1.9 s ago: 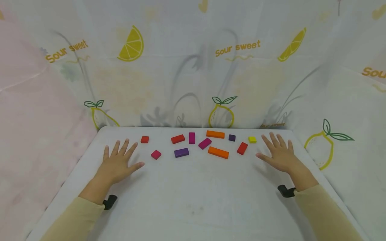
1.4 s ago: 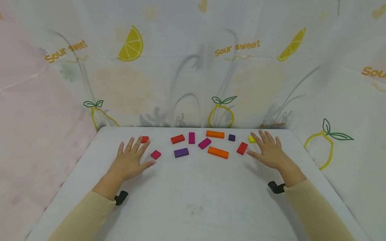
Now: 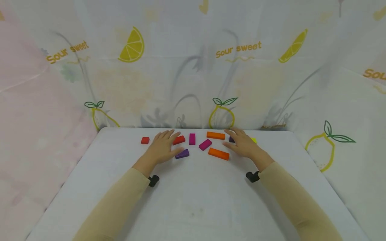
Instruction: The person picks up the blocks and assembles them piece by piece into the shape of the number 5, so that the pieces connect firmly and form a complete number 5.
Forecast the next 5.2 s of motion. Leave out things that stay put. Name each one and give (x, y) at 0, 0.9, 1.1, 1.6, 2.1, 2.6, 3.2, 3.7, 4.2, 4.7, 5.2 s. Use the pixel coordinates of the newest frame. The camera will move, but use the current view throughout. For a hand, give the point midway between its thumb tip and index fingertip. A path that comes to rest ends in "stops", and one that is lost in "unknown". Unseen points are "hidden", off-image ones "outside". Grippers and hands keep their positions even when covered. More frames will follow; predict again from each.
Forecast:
long orange block: (216, 135) (216, 135) (216, 135) (216, 136) (215, 135) (211, 137) (208, 138) stops
left hand: (178, 141) (188, 137) (189, 136) (189, 137) (190, 139) (192, 140) stops
right hand: (221, 137) (215, 134) (214, 133) (216, 135) (217, 136) (213, 137) (210, 139) (209, 139) (209, 139) (214, 137) (214, 139)

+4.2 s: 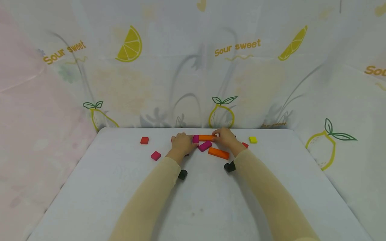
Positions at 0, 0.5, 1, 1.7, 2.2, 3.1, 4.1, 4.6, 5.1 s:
small yellow block: (253, 140) (253, 140) (253, 140) (253, 140) (253, 140) (253, 139) (251, 137) (239, 133) (230, 134)
right hand: (209, 138) (213, 137) (214, 138) (215, 136) (230, 134) (249, 140) (248, 139) (236, 135) (226, 136)

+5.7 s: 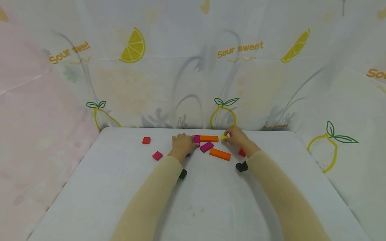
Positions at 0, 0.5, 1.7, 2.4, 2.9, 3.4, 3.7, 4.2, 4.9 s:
magenta rectangular block: (207, 147) (207, 147) (207, 147) (207, 147) (207, 147) (207, 147) (207, 147) (206, 148) (201, 152)
left hand: (193, 141) (193, 141) (193, 141) (193, 141) (193, 141) (200, 147) (201, 148) (201, 151) (196, 155)
right hand: (220, 139) (218, 139) (217, 140) (217, 139) (220, 139) (220, 149) (219, 154) (220, 155) (215, 157)

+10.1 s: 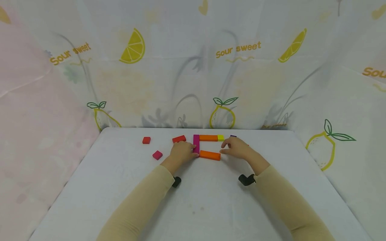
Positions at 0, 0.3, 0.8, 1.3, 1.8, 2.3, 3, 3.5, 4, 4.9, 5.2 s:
small dark purple block: (233, 137) (233, 137) (233, 137) (233, 137) (233, 137) (232, 138) (232, 141) (231, 149) (228, 156) (224, 157) (224, 157)
right hand: (218, 151) (227, 147) (237, 147) (237, 146) (236, 141) (232, 139) (232, 143) (230, 150) (227, 156) (223, 158) (223, 158)

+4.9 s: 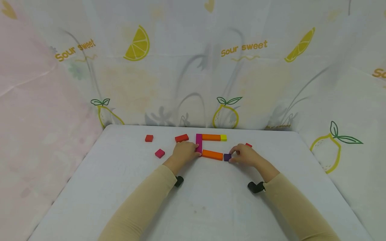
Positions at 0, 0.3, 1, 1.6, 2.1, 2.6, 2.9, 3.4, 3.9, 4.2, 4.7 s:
right hand: (226, 158) (226, 158) (225, 158) (220, 157) (218, 157) (218, 157) (221, 157) (222, 158) (223, 157) (231, 150) (242, 149)

